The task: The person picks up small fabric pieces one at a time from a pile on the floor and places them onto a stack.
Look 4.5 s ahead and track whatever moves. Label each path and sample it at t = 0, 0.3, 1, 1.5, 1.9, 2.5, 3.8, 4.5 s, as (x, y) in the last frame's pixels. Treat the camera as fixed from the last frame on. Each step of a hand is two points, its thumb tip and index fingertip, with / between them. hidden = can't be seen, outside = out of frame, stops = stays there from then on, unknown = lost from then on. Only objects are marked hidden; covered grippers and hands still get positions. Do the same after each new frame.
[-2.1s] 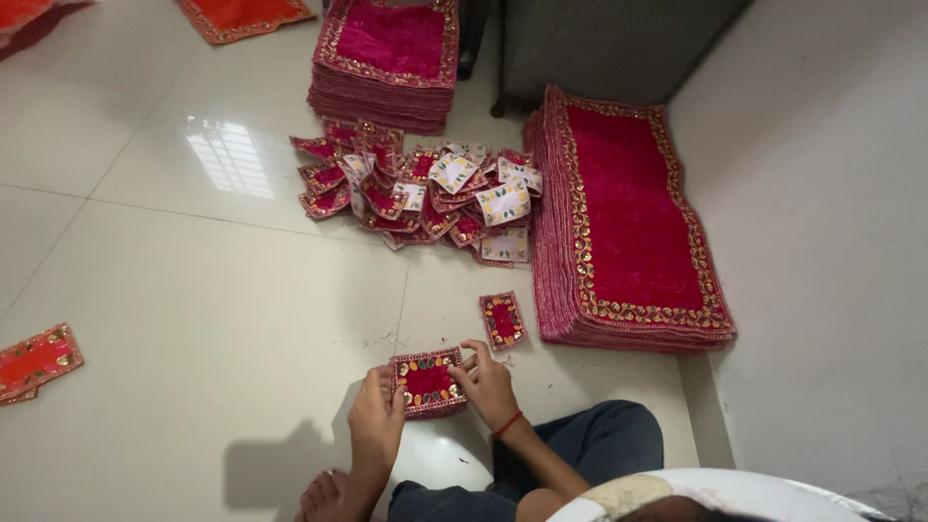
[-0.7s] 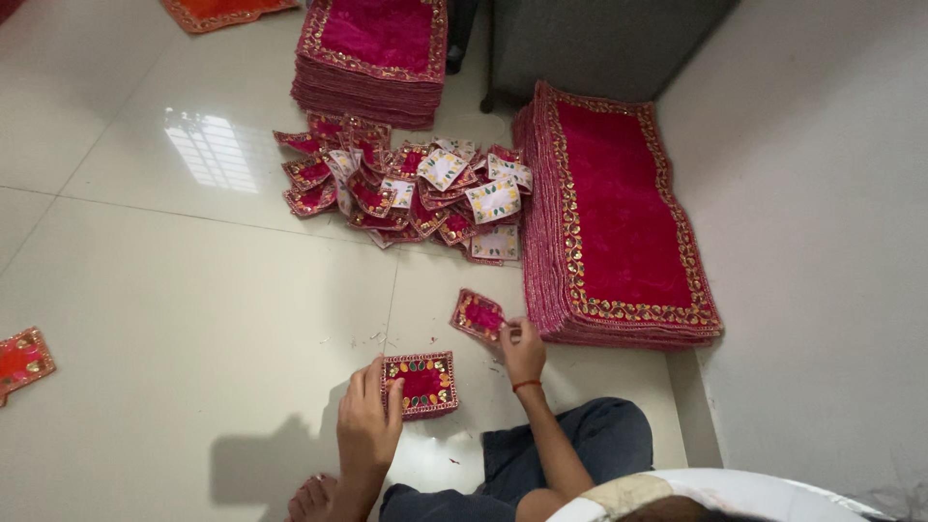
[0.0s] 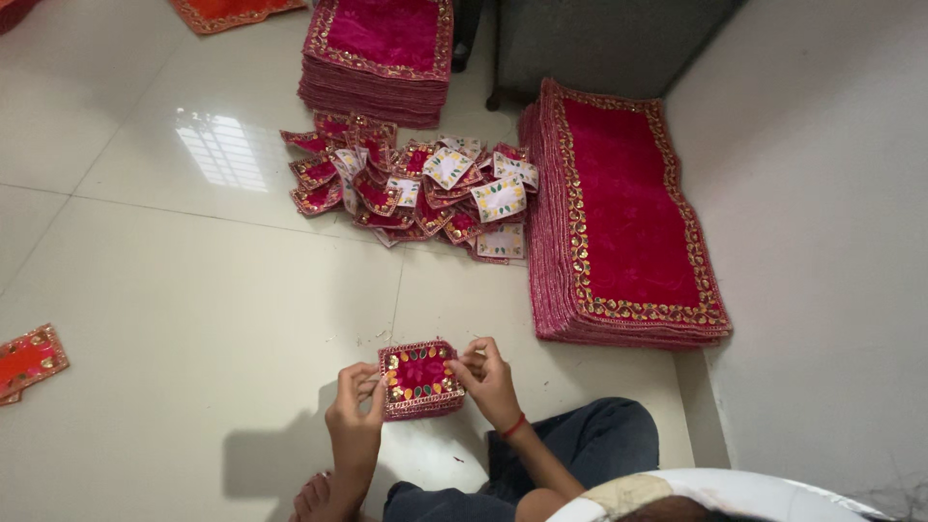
small red embroidered fabric piece with white back: (448, 167) (448, 167) (448, 167) (448, 167) (448, 167) (448, 167) (438, 159) (435, 228)
bunch of small red and white fabric pieces: (452, 203) (452, 203) (452, 203) (452, 203) (452, 203) (452, 203) (442, 196) (440, 236)
left hand: (383, 380)/(373, 367) (384, 385)/(381, 373) (383, 389)/(382, 380) (406, 421)/(383, 375) (403, 423)/(393, 385) (401, 420)/(392, 391) (360, 301)/(339, 276) (385, 337)/(368, 314)
right hand: (454, 365)/(464, 352) (448, 376)/(447, 359) (441, 380)/(442, 349) (433, 390)/(440, 352) (420, 429)/(426, 357) (422, 424)/(422, 362) (403, 212)/(418, 177) (421, 295)/(427, 254)

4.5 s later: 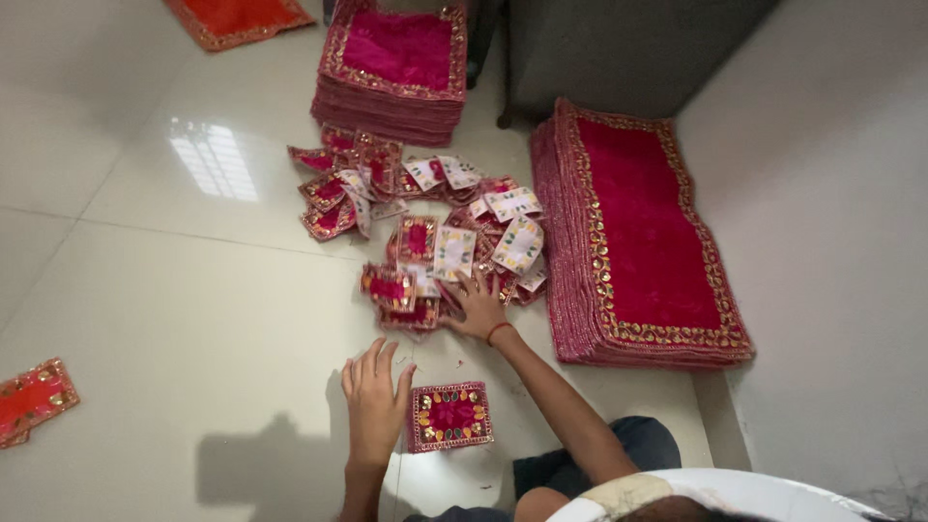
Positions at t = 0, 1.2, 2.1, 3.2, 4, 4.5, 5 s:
small red embroidered fabric piece with white back: (454, 254) (461, 401) (454, 405) (449, 405) hidden hidden hidden
small red embroidered fabric piece: (387, 287) (405, 324) (405, 324) (394, 326) (454, 399) (450, 409) (448, 409)
small red embroidered fabric piece: (410, 312) (436, 348) stops
bunch of small red and white fabric pieces: (458, 261) (478, 283) stops
left hand: (410, 367)/(393, 343) (428, 410)/(419, 377) (430, 418)/(421, 388) (364, 333)/(363, 330) (413, 429)/(411, 417) (413, 429)/(415, 407) (415, 439)/(418, 395)
right hand: (438, 320)/(444, 278) (487, 404)/(486, 372) (471, 416)/(480, 380) (491, 378)/(489, 358) (486, 394)/(495, 384) (477, 400)/(471, 379) (465, 409)/(469, 378)

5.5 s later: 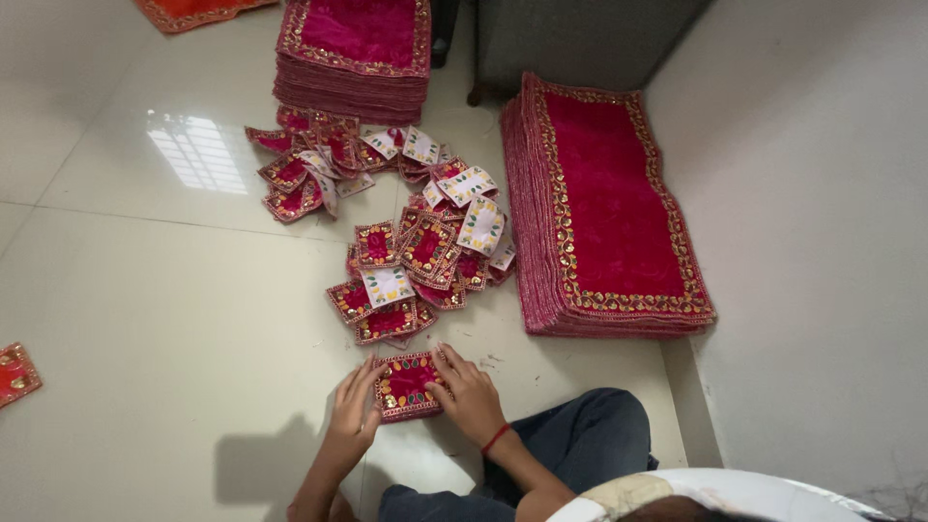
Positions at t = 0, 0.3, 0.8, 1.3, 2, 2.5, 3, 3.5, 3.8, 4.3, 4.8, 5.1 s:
small red embroidered fabric piece: (352, 299) (352, 299) (352, 299) (341, 304) (410, 381) (414, 379) (411, 382) (415, 383) (415, 383) (415, 383) hidden hidden
small red embroidered fabric piece: (386, 322) (386, 322) (386, 322) (386, 322) (386, 322) (386, 322) (386, 322) (386, 322) (392, 323) (386, 312) (422, 384) (410, 383)
left hand: (376, 409)/(381, 367) (380, 407)/(377, 368) (342, 329)/(332, 326) (327, 316)/(325, 315) (381, 396)/(378, 394) (380, 401)/(373, 392) (397, 421)/(381, 396) (365, 373)/(351, 378) (371, 319)/(357, 322) (354, 313)/(351, 311) (386, 382)/(383, 377) (373, 387)/(367, 384)
right hand: (429, 387)/(435, 349) (433, 388)/(439, 348) (436, 384)/(455, 334) (455, 369)/(461, 337) (446, 383)/(454, 354) (450, 377)/(457, 357) (448, 379)/(449, 360) (469, 362)/(462, 354) (472, 361)/(465, 356) (470, 362)/(463, 357) (450, 375)/(460, 349) (434, 385)/(435, 353)

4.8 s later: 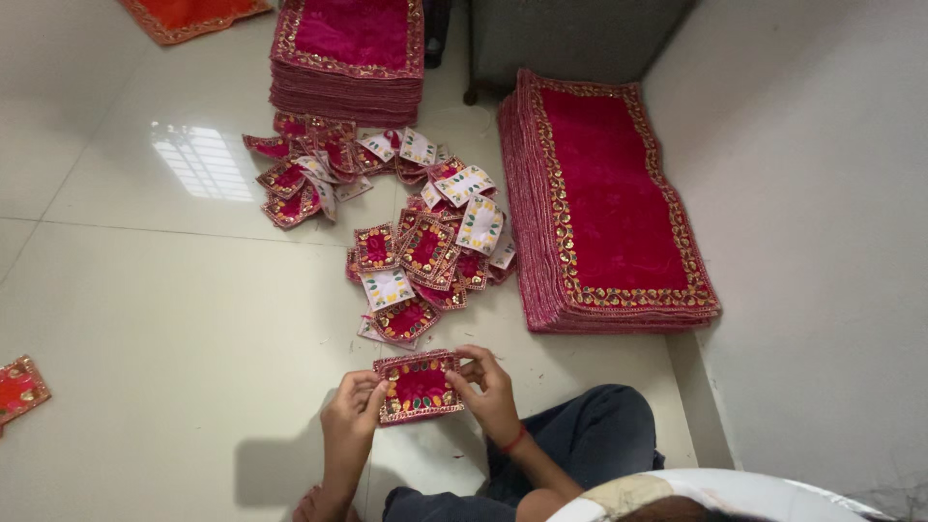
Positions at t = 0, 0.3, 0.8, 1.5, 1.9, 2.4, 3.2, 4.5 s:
left hand: (386, 384)/(382, 379) (373, 389)/(366, 386) (374, 393)/(371, 376) (379, 396)/(374, 380) (383, 398)/(378, 384) (359, 344)/(357, 336) (350, 336)/(349, 337) (432, 370)/(453, 360)
right hand: (450, 375)/(459, 348) (434, 386)/(434, 354) (430, 397)/(431, 357) (432, 394)/(436, 360) (434, 395)/(436, 363) (464, 362)/(460, 346) (463, 363)/(458, 351) (472, 361)/(463, 355)

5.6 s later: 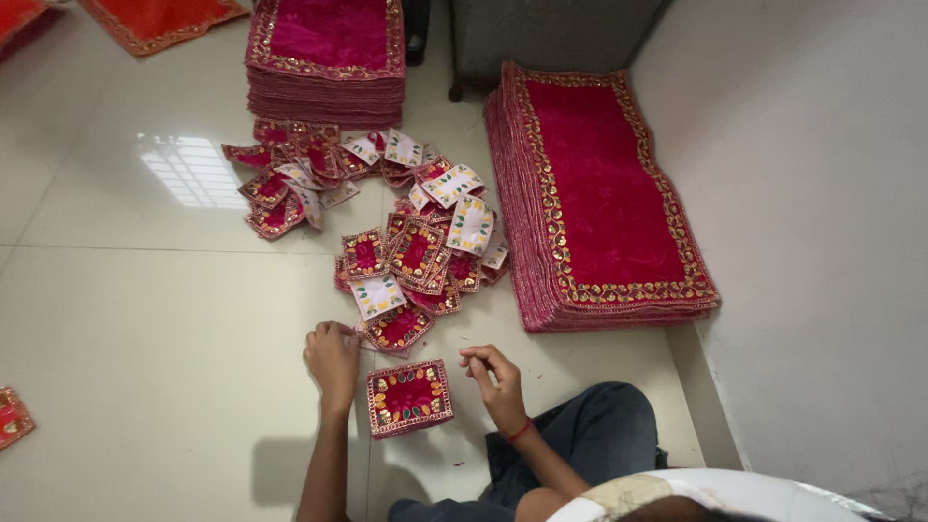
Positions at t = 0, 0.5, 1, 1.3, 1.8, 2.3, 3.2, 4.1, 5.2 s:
left hand: (362, 336)/(350, 333) (346, 332)/(345, 333) (414, 354)/(416, 355) (443, 363)/(441, 363) (442, 366)/(439, 367) (444, 366)/(445, 366) (465, 388)/(459, 368) (445, 377)/(438, 382) (439, 374)/(440, 391)
right hand: (472, 360)/(463, 354) (471, 360)/(462, 354) (453, 375)/(455, 348) (446, 388)/(446, 358) (446, 389)/(448, 371) (453, 383)/(455, 377) (467, 372)/(466, 385) (481, 367)/(476, 393) (443, 400)/(443, 383)

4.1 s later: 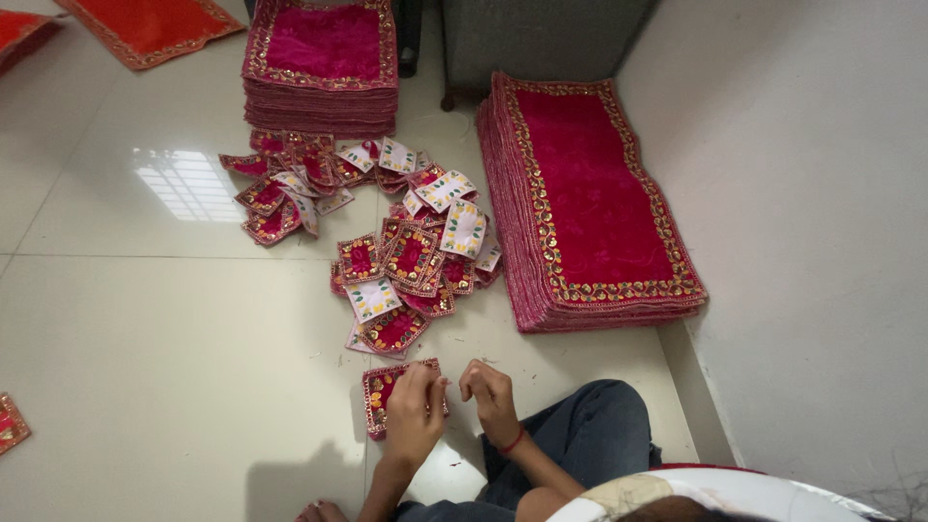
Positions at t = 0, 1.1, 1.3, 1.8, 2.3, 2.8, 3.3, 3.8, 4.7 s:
left hand: (440, 377)/(434, 383) (435, 376)/(435, 393) (436, 377)/(436, 397) (411, 378)/(420, 411) (442, 384)/(437, 381) (447, 386)/(438, 376) (457, 393)/(456, 377) (445, 390)/(442, 386) (440, 381)/(433, 401)
right hand: (475, 367)/(471, 394) (439, 400)/(438, 384) (441, 397)/(441, 388) (454, 388)/(454, 393) (464, 377)/(465, 400) (467, 371)/(468, 398) (467, 373)/(465, 396) (466, 379)/(468, 405) (482, 390)/(464, 386)

